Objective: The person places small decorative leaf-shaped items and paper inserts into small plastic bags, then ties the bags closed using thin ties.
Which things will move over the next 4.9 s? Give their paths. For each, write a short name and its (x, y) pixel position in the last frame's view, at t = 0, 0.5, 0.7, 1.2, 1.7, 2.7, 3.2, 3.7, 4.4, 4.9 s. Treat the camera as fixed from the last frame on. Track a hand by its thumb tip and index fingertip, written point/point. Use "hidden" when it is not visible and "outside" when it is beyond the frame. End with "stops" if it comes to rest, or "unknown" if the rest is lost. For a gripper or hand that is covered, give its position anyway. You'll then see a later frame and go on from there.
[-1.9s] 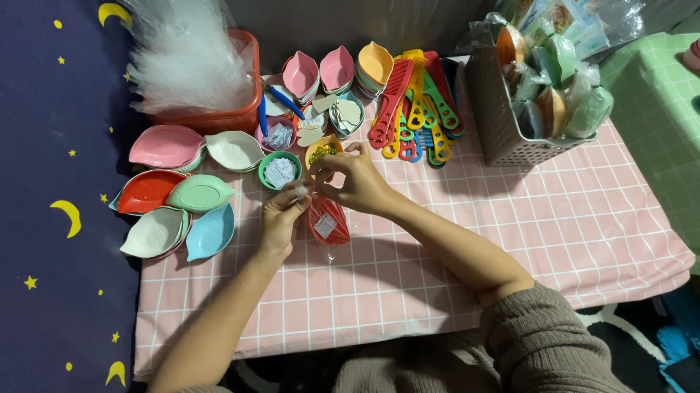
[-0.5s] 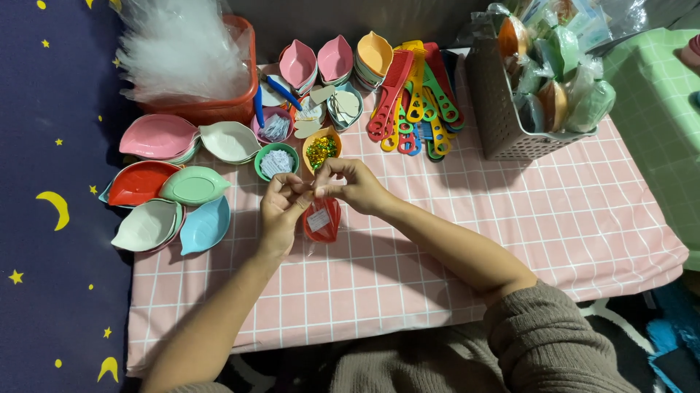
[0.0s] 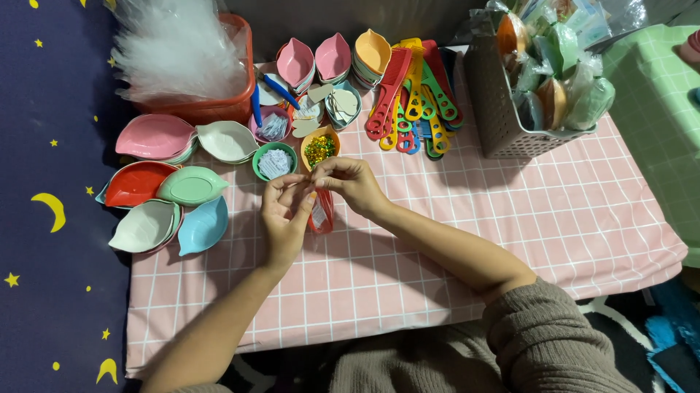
red leaf dish in clear bag: (320, 212) (320, 208) (320, 209) (326, 203) (330, 206) (336, 210) (340, 209) (337, 209) (541, 68) (674, 103)
left hand: (313, 193)/(297, 180) (308, 191)/(306, 182) (309, 193)/(306, 187) (327, 206)/(319, 183) (330, 211)/(319, 190) (326, 209)/(323, 188) (329, 206)/(327, 183) (324, 206)/(303, 185) (348, 218)/(335, 182) (345, 221)/(343, 189)
right hand: (310, 184)/(312, 178) (313, 187)/(315, 184) (311, 188)/(314, 185) (315, 175)/(316, 170) (315, 180)/(319, 169) (316, 177)/(319, 169) (319, 176)/(322, 171) (320, 178)/(313, 160) (601, 46)/(602, 33) outside

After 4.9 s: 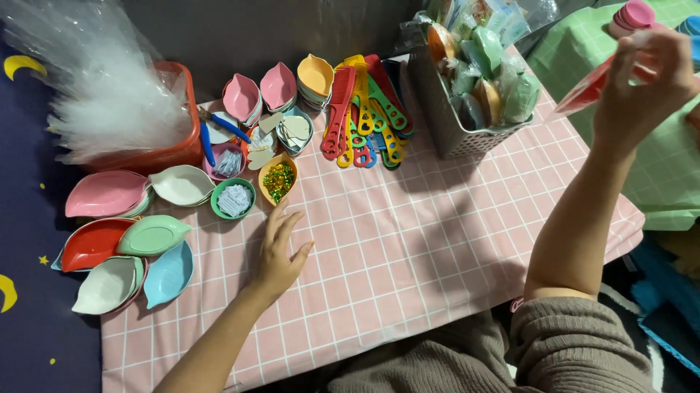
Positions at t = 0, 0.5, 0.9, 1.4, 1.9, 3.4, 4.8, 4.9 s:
red leaf dish in clear bag: (586, 88) (524, 96) (516, 101) (525, 98) (517, 100) (525, 102) stops
left hand: (311, 243)/(302, 213) (311, 243)/(305, 217) (310, 244)/(306, 217) (310, 243)/(305, 216) (309, 242)/(306, 216) (130, 161)/(100, 149) (327, 233)/(320, 216) (333, 227)/(322, 214)
right hand: (642, 41)/(636, 38) (563, 44)/(559, 49) (539, 52)/(540, 64) (548, 82)/(545, 67) (517, 85)/(532, 67) (329, 213)/(320, 196) (336, 219)/(329, 213) (338, 211)/(331, 210)

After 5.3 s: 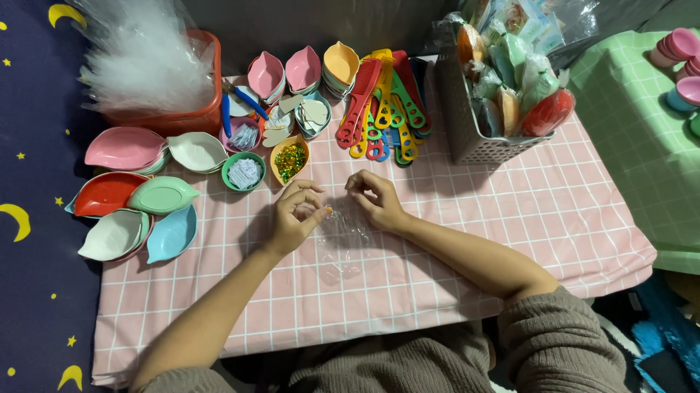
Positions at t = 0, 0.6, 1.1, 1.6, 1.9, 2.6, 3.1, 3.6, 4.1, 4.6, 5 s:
light blue leaf-shaped dish: (172, 234) (172, 234) (172, 234) (210, 246) (231, 253) (276, 230) (297, 185) (312, 192) (320, 199) (325, 192) (321, 210)
small clear plastic bag: (342, 240) (339, 244) (330, 241) (335, 246) (336, 249) (331, 250) (325, 256) (323, 257) (330, 252) (332, 249) (320, 256)
left hand: (329, 210)/(321, 210) (332, 213)/(322, 214) (282, 183)/(280, 175) (193, 233)/(190, 226) (254, 223)/(240, 226) (266, 223)/(255, 223) (294, 186)/(281, 187) (306, 197)/(292, 192) (310, 199)/(300, 194) (321, 211)/(314, 180) (314, 221)/(313, 188)
right hand: (349, 190)/(347, 190) (343, 210)/(340, 207) (344, 202)/(348, 213) (342, 212)/(354, 218) (341, 215)/(355, 220) (339, 211)/(347, 223) (336, 223)/(352, 232) (337, 225)/(348, 231) (336, 209)/(342, 203) (337, 203)/(334, 161) (339, 196)/(331, 186)

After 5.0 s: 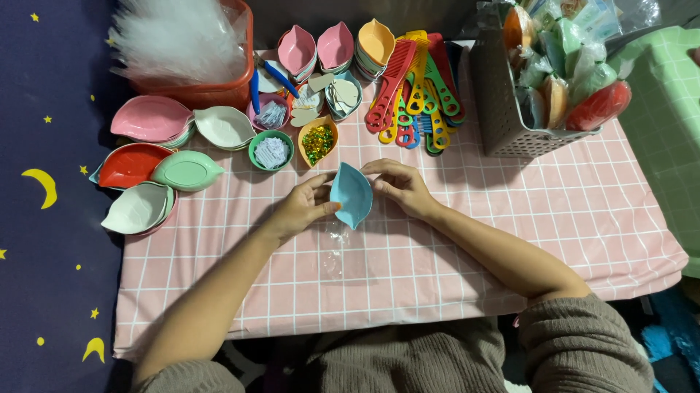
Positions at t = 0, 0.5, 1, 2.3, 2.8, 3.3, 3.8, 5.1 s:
light blue leaf-shaped dish: (351, 195) (264, 206) (256, 198) (256, 201) (264, 205) (328, 173) (370, 173) (367, 181)
small clear plastic bag: (347, 242) (253, 259) (248, 249) (253, 246) (259, 249) (331, 226) (360, 216) (351, 218)
small white paper insert: hidden hidden hidden (252, 183) (261, 194) (327, 176) (366, 176) (363, 182)
left hand: (342, 206)/(342, 172) (253, 218)/(260, 177) (245, 211)/(250, 178) (246, 207)/(248, 175) (256, 212)/(258, 176) (320, 181)/(317, 151) (358, 170)/(350, 149) (352, 171)/(359, 166)
right hand: (371, 182)/(362, 170) (347, 182)/(342, 177) (265, 156)/(272, 144) (255, 176)/(255, 173) (252, 172)/(254, 168) (340, 163)/(330, 128) (385, 170)/(373, 139) (383, 177)/(376, 145)

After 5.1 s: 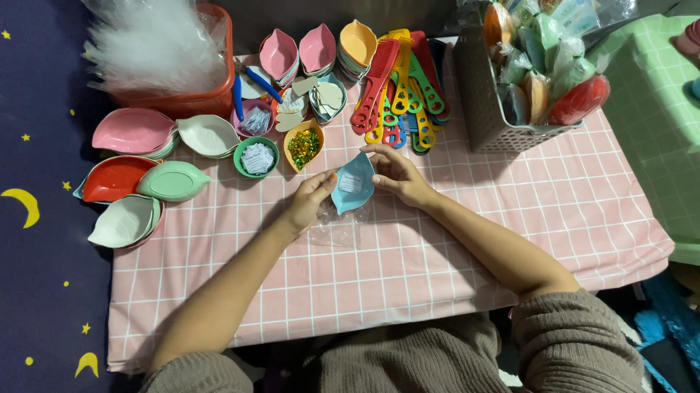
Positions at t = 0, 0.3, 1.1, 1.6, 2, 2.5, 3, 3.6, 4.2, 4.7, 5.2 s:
light blue leaf-shaped dish: (353, 183) (352, 187) (346, 196) (347, 195) (346, 206) (346, 205) (349, 202) (353, 222) (354, 210) (354, 209) (353, 217)
small clear plastic bag: (340, 219) (340, 219) (342, 210) (344, 205) (345, 206) (345, 204) (347, 202) (352, 220) (353, 209) (353, 209) (352, 215)
small white paper insert: (350, 183) (348, 187) (346, 196) (347, 195) (346, 208) (343, 208) (346, 203) (350, 224) (351, 210) (350, 211) (350, 218)
left hand: (339, 173)/(347, 167) (339, 172)/(347, 164) (339, 174)/(350, 163) (337, 171)/(348, 168) (340, 167)/(350, 161) (338, 167)/(348, 160) (331, 168)/(340, 156) (354, 176)/(343, 185) (354, 184)/(332, 154) (350, 178)/(350, 177) (357, 182)/(355, 181)
right hand: (370, 178)/(361, 147) (366, 182)/(361, 154) (368, 181)/(355, 162) (360, 172)/(360, 173) (364, 162)/(363, 163) (363, 168)/(368, 154) (354, 176)/(351, 151) (341, 199)/(346, 200) (354, 178)/(345, 170) (357, 168)/(345, 173) (363, 166)/(354, 173)

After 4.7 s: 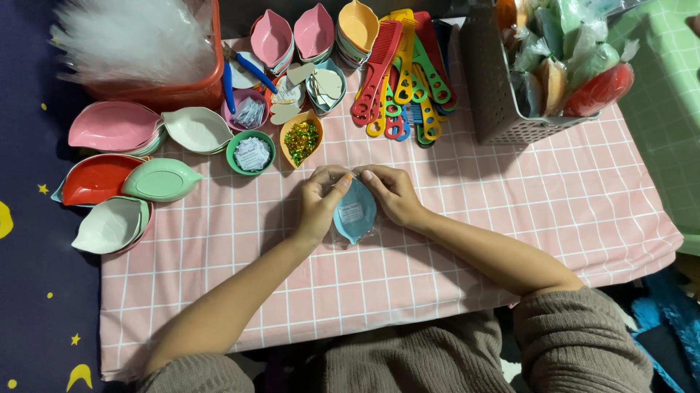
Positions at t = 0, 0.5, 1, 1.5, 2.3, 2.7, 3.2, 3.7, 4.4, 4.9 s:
light blue leaf-shaped dish: (355, 211) (355, 219) (359, 216) (357, 214) (355, 222) (363, 218) stops
small clear plastic bag: (354, 211) (354, 217) (358, 214) (355, 212) (354, 220) (360, 217) stops
small white paper insert: (352, 213) (351, 220) (358, 218) (356, 215) (354, 222) (361, 219) stops
right hand: (359, 168)/(346, 172) (365, 165)/(356, 172) (367, 170)/(357, 179) (368, 169)/(352, 155) (360, 184)/(350, 179) (362, 179)/(359, 184) (364, 180)/(361, 190) (363, 186)/(355, 193) (362, 182)/(363, 194) (363, 186)/(365, 195)

